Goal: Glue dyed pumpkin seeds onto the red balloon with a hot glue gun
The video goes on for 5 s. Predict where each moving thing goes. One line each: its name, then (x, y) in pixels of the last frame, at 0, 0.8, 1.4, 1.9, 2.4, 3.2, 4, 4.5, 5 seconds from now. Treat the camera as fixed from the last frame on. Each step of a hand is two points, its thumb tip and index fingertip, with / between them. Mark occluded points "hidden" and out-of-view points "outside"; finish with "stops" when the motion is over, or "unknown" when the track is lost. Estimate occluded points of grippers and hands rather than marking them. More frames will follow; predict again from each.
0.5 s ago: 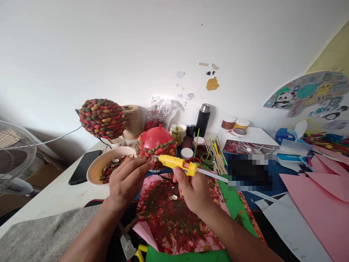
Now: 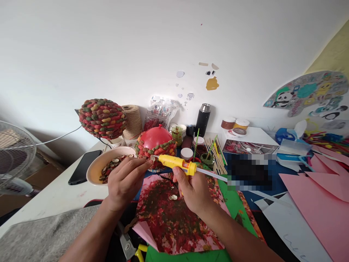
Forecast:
yellow hot glue gun: (177, 164) (176, 164) (176, 164) (176, 165) (175, 165) (174, 165) (179, 161) (180, 160) (184, 161)
dyed seed shell: (153, 159) (152, 158) (151, 158) (151, 158) (150, 157) (149, 157) (153, 158) (159, 155) (168, 175)
left hand: (146, 163)/(152, 164) (145, 165)/(152, 165) (144, 164)/(152, 165) (143, 164)/(151, 164) (143, 163)/(150, 163) (143, 161)/(149, 162) (145, 168)/(149, 167) (156, 158)/(150, 169) (165, 176)/(164, 176)
right hand: (175, 167)/(176, 185) (173, 168)/(176, 184) (173, 168)/(176, 185) (172, 168)/(175, 184) (173, 168)/(177, 185) (173, 168)/(173, 184) (176, 165)/(171, 179) (170, 165)/(170, 174) (172, 168)/(170, 169)

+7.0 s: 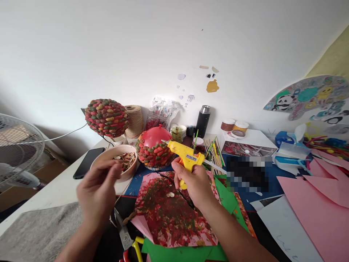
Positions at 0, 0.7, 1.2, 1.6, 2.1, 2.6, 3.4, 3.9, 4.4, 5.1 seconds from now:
yellow hot glue gun: (185, 154) (176, 163) (168, 170) (166, 177) (154, 198) (148, 205) (149, 210) (146, 213) (152, 205) (178, 173)
dyed seed shell: hidden (160, 172) hidden hidden hidden hidden (135, 178) (132, 179) (135, 181) (114, 153)
left hand: (120, 162)/(117, 165) (153, 174)/(155, 175) (154, 176)/(159, 177) (153, 178)/(156, 179) (153, 191)/(146, 201) (148, 196)/(145, 200) (134, 182)/(135, 185) (130, 182)/(135, 182) (138, 190)/(132, 190) (118, 157)/(116, 158)
right hand: (172, 161)/(175, 166) (164, 170)/(163, 172) (162, 174)/(160, 175) (163, 177)/(162, 181) (153, 198)/(152, 192) (147, 203)/(148, 197) (146, 211)/(141, 190) (145, 212)/(139, 189) (151, 207)/(142, 184) (168, 175)/(166, 178)

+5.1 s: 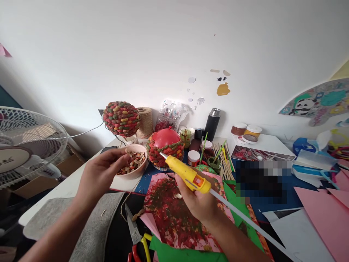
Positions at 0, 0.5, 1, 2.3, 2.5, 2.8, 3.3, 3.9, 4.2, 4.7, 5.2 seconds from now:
yellow hot glue gun: (188, 175) (195, 166) (191, 168) (180, 175) (177, 177) (183, 173) (188, 168) (188, 166) (192, 163) stops
dyed seed shell: (128, 151) (152, 141) (154, 142) (153, 142) hidden hidden hidden hidden hidden hidden hidden
dyed seed shell: (179, 196) (179, 196) (179, 196) (179, 196) (179, 196) (179, 196) (176, 183) (173, 167) (177, 167) hidden hidden
left hand: (131, 156)/(129, 156) (152, 145)/(153, 146) (150, 145)/(152, 147) (150, 145)/(152, 145) (152, 148)/(156, 147) (151, 151)/(155, 148) (176, 195)/(184, 197) (172, 169)/(171, 168) (180, 169)/(176, 166) (180, 170)/(176, 173) (180, 171)/(175, 171)
right hand: (178, 175)/(176, 178) (182, 168)/(182, 177) (179, 170)/(178, 176) (173, 177)/(170, 177) (171, 178)/(167, 180) (174, 175)/(172, 178) (177, 171)/(176, 171) (177, 169)/(174, 170) (179, 166)/(177, 167) (178, 165)/(180, 170) (177, 165)/(177, 170)

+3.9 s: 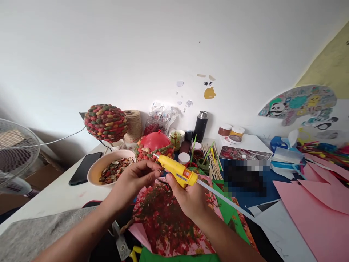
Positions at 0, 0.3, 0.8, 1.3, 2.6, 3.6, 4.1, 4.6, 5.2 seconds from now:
yellow hot glue gun: (178, 170) (182, 167) (182, 165) (180, 167) (184, 161) (182, 163) (186, 159) (179, 167) (176, 169)
dyed seed shell: (162, 172) (167, 172) hidden hidden (174, 183) (173, 189) (163, 170) (147, 159) (146, 160)
left hand: (162, 174)/(161, 173) (170, 173)/(166, 170) (170, 175)/(167, 177) (170, 176)/(165, 176) (174, 186)/(178, 174) (173, 193)/(182, 188) (164, 174)/(163, 168) (149, 162)/(147, 156) (150, 162)/(147, 157)
right hand: (167, 174)/(164, 175) (169, 170)/(168, 172) (169, 170)/(170, 174) (167, 170)/(167, 175) (184, 159)/(169, 164) (181, 161)/(172, 168) (186, 160)/(174, 169) (174, 171)/(169, 180) (170, 173)/(171, 187)

